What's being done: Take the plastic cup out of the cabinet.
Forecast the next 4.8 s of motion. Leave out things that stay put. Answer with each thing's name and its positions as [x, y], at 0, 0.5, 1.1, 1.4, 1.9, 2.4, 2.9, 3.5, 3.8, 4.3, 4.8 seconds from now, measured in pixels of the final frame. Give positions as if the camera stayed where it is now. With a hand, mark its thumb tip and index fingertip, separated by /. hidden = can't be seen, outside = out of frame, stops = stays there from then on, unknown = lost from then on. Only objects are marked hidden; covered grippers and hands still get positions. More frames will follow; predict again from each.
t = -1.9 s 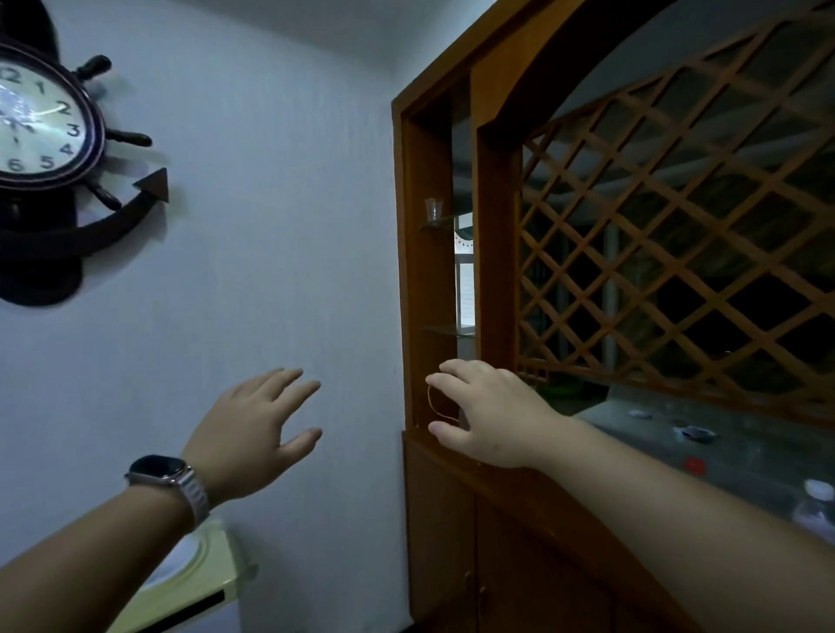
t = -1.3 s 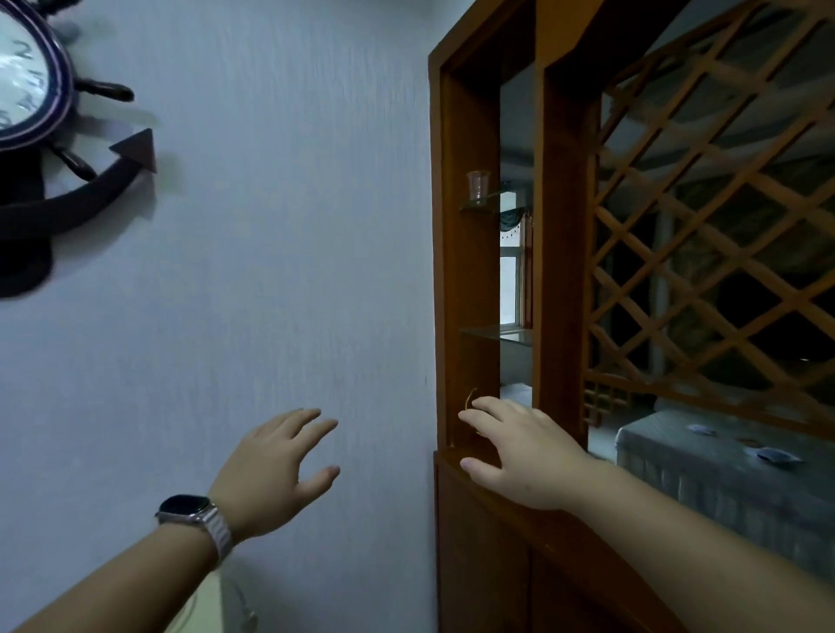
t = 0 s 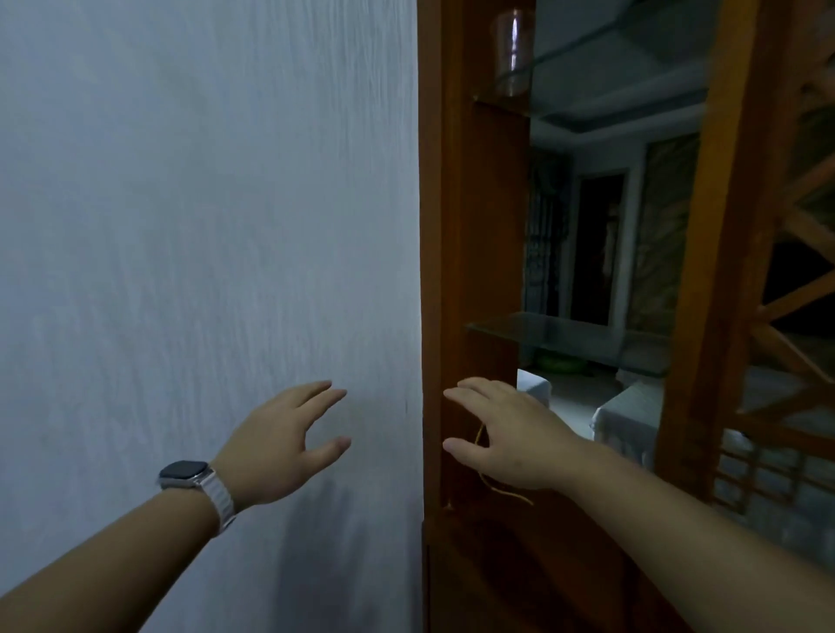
clear plastic cup: [513, 55] [513, 55] [513, 55] [513, 55] [513, 55] [507, 38] [510, 34] outside outside [493, 1] [480, 106]
left hand: [348, 437]/[341, 386] [393, 344]/[385, 317] [426, 232]/[430, 201] [439, 157]/[445, 121] [473, 71]/[474, 28] [514, 28]/[495, 22] [518, 37]/outside outside outside [488, 30]/outside [465, 124]/[444, 76]
right hand: [440, 438]/[440, 382] [440, 359]/[440, 319] [456, 240]/[457, 200] [469, 172]/[470, 126] [505, 65]/[517, 18] [506, 17]/[542, 2] [508, 55]/outside [500, 35]/outside [487, 23]/outside [468, 61]/outside [453, 154]/[479, 86]

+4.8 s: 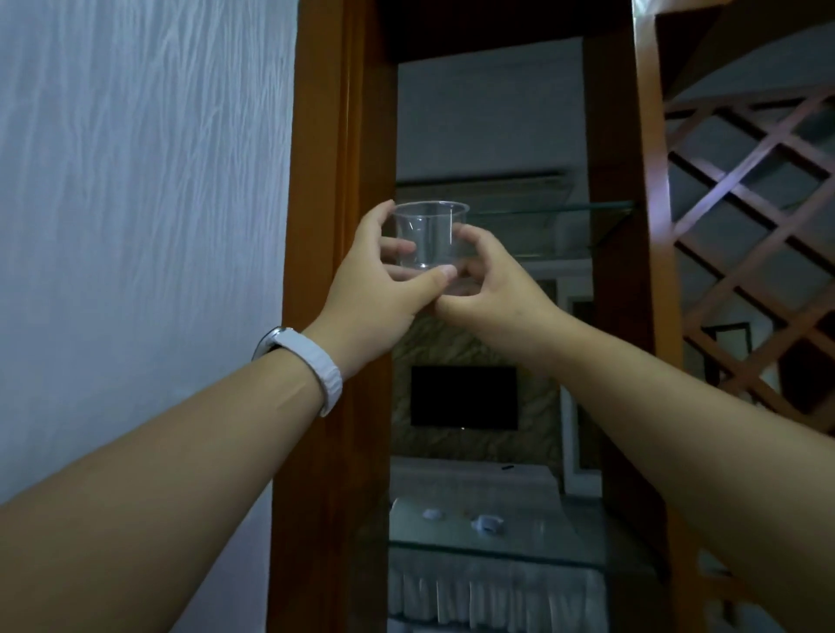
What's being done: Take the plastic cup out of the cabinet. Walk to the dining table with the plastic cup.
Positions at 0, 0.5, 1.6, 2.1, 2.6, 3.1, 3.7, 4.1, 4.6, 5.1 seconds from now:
clear plastic cup: [431, 245] [401, 396] outside hidden hidden hidden hidden hidden hidden hidden
left hand: [446, 267]/[397, 198] [420, 422]/[362, 335] outside unknown
right hand: [422, 300]/[444, 225] [393, 467]/[418, 363] outside unknown

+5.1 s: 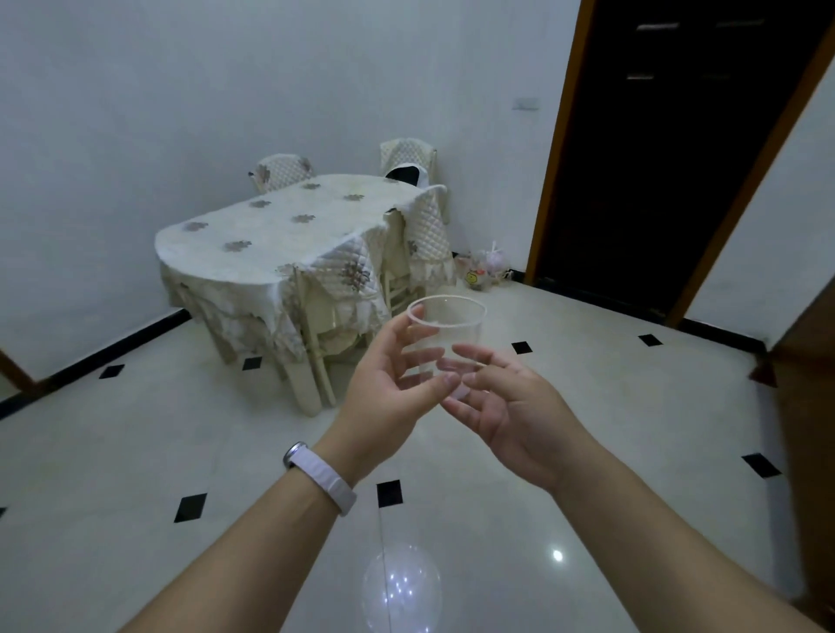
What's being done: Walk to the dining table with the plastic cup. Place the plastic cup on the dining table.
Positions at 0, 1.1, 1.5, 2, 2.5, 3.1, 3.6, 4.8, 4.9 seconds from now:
clear plastic cup: [446, 339] [379, 221] [292, 209] [254, 196] [265, 182] [262, 183] [244, 186] [265, 240] [265, 241]
left hand: [452, 374]/[422, 309] [385, 237]/[366, 206] [298, 218]/[279, 199] [257, 206]/[242, 189] [269, 187]/[256, 174] [262, 190]/[255, 182] [243, 191]/[242, 184] [264, 245]/[260, 234] [265, 246]/[262, 238]
right hand: [462, 382]/[450, 350] [390, 242]/[381, 231] [303, 218]/[297, 215] [263, 210]/[258, 205] [273, 195]/[269, 192] [263, 191]/[263, 190] [248, 198]/[249, 194] [265, 249]/[273, 251] [264, 249]/[273, 252]

